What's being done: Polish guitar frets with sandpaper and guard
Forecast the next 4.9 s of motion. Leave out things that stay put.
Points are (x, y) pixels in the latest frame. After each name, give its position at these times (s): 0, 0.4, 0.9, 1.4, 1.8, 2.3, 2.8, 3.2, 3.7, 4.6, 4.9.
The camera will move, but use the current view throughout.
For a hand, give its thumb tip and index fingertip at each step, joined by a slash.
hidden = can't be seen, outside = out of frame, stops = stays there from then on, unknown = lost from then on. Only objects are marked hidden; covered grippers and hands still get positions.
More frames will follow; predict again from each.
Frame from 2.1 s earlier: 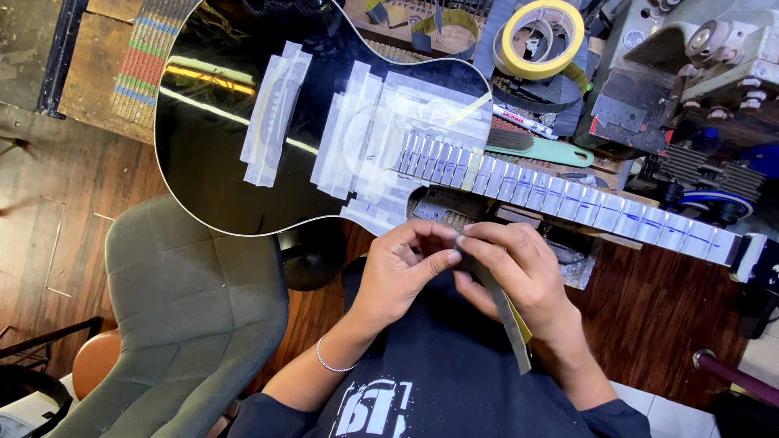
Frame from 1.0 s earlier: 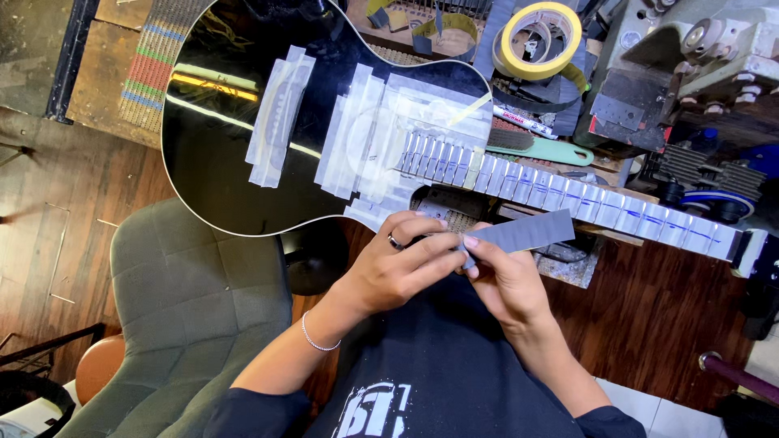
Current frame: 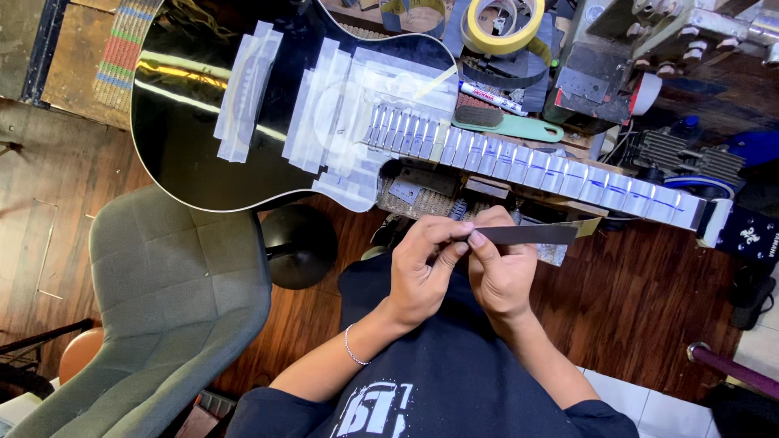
grey sandpaper strip with yellow backing: (526, 234) (556, 263) (566, 237) (533, 197) (532, 188) (514, 171) (516, 179) (517, 177) (519, 177) (522, 189) (545, 147)
left hand: (465, 239)/(471, 224) (489, 252)/(495, 236) (486, 200)/(483, 170) (436, 91)/(441, 85) (433, 81)/(438, 81) stops
right hand: (471, 229)/(470, 235) (494, 242)/(496, 247) (511, 200)/(517, 202) (518, 163)/(521, 166) (519, 157)/(520, 161) (521, 147)/(517, 151) (518, 149)/(514, 154) (519, 151)/(516, 157) (521, 151)/(516, 157) (517, 154)/(514, 162) (528, 128)/(524, 141)

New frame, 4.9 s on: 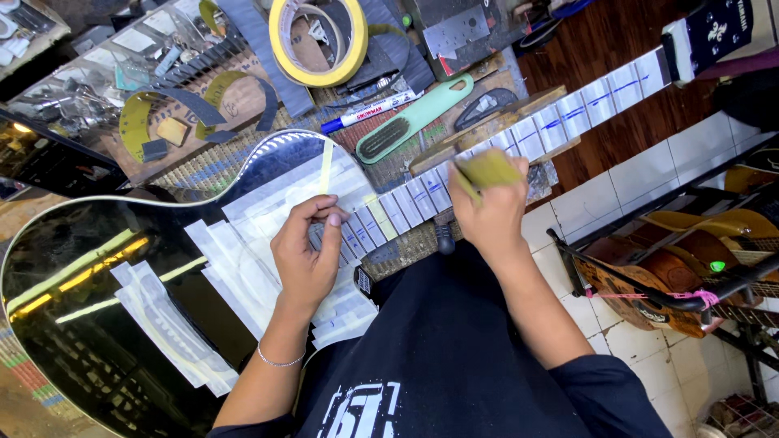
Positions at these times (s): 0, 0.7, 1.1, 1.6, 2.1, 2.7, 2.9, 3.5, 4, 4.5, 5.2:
grey sandpaper strip with yellow backing: (484, 173) (481, 199) (488, 211) (478, 170) (476, 231) (453, 212) (456, 206) (454, 215) (443, 168) (445, 194) (446, 192)
right hand: (453, 167)/(460, 181) (457, 175)/(464, 192) (460, 183)/(467, 196) (456, 164)/(459, 179) (472, 198)/(473, 205) (465, 183)/(466, 186) (467, 180)/(462, 185) (470, 182)/(465, 189) (462, 164)/(458, 171) (465, 174)/(462, 177) (461, 173)/(461, 176)

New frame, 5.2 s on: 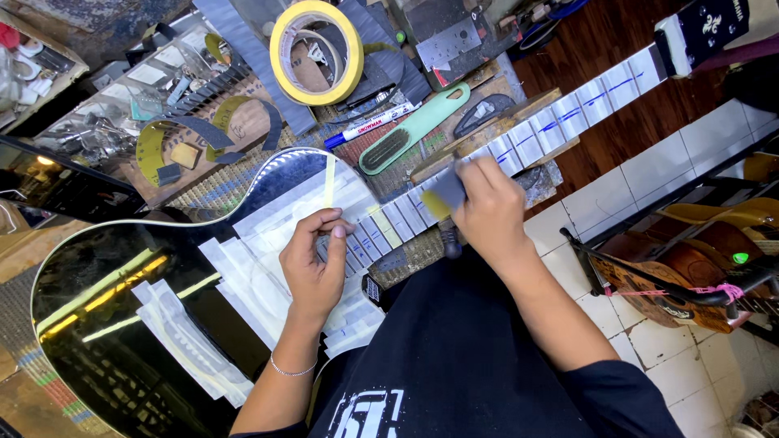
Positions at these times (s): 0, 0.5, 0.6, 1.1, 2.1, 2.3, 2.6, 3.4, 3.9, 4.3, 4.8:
grey sandpaper strip with yellow backing: (444, 193) (443, 185) (461, 216) (467, 230) (508, 209) (502, 204) (488, 172) (490, 174) (502, 210) (508, 215) (499, 204)
right hand: (458, 174)/(458, 177) (451, 175)/(461, 175) (461, 187)/(466, 188) (476, 200)/(472, 204) (465, 189)/(466, 194) (463, 185)/(466, 196) (450, 167)/(458, 180) (447, 173)/(460, 187) (459, 189)/(468, 202) (463, 192)/(470, 209) (460, 185)/(470, 200)

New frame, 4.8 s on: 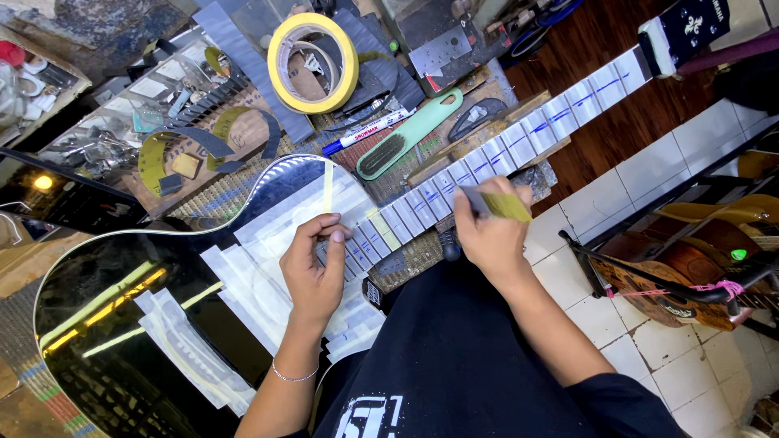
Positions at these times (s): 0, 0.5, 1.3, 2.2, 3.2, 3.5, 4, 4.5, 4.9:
grey sandpaper strip with yellow backing: (493, 204) (477, 179) (481, 185) (502, 238) (488, 223) (449, 168) (472, 218) (454, 259) (355, 322)
left hand: (335, 230)/(336, 217) (335, 231)/(336, 218) (336, 232)/(339, 219) (336, 230)/(336, 217) (336, 231)/(337, 218) (336, 231)/(337, 218) (337, 232)/(338, 218) (353, 263)/(340, 247) (329, 362)/(315, 357)
right hand: (454, 187)/(464, 201) (443, 178)/(458, 191) (447, 179)/(455, 186) (473, 208)/(473, 205) (462, 196)/(464, 203) (448, 171)/(451, 177) (462, 199)/(465, 208) (388, 255)/(387, 250) (325, 386)/(317, 370)

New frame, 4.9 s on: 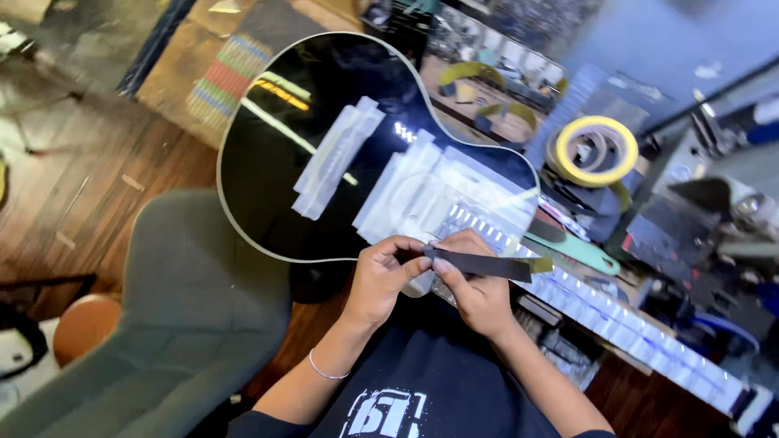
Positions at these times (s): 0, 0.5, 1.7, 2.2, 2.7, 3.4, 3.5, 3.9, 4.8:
grey sandpaper strip with yellow backing: (487, 264) (406, 337) (399, 400) (387, 374) (496, 303) (645, 319) (664, 326) (680, 343) (613, 396)
left hand: (433, 260)/(425, 248) (352, 337)/(350, 323) (379, 406)/(379, 378) (356, 403)/(357, 401) (406, 339)/(389, 305) (570, 307)/(576, 282) (583, 302)/(594, 285) (607, 314)/(616, 292) (564, 346)/(575, 323)
right hand: (432, 263)/(434, 252) (360, 346)/(351, 322) (390, 397)/(377, 391) (399, 383)/(378, 395) (437, 301)/(439, 301) (572, 290)/(568, 289) (591, 293)/(585, 293) (611, 305)/(604, 301) (578, 343)/(575, 342)

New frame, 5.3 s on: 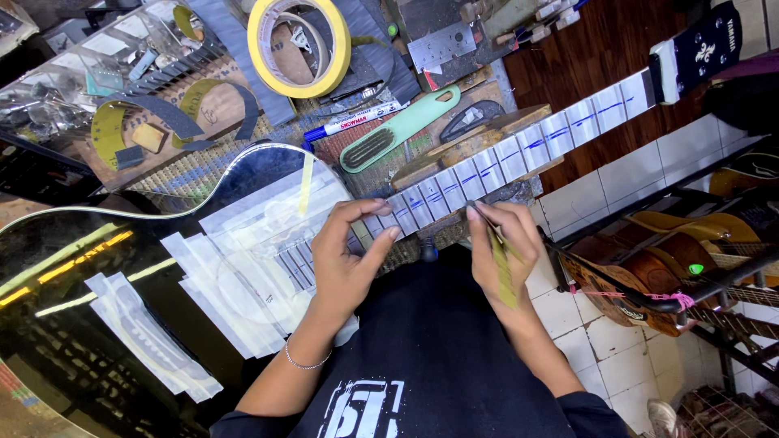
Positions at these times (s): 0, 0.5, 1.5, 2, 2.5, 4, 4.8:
grey sandpaper strip with yellow backing: (500, 255) (460, 227) (458, 250) (451, 230) (433, 187) (447, 230) (454, 242)
left hand: (396, 228)/(380, 203) (391, 217)/(377, 193) stops
right hand: (472, 207)/(477, 208) (460, 178)/(463, 184) (463, 195)/(467, 201) (450, 180)/(462, 187) (442, 169)/(457, 178) (446, 184)/(464, 189) (454, 193)/(467, 199)

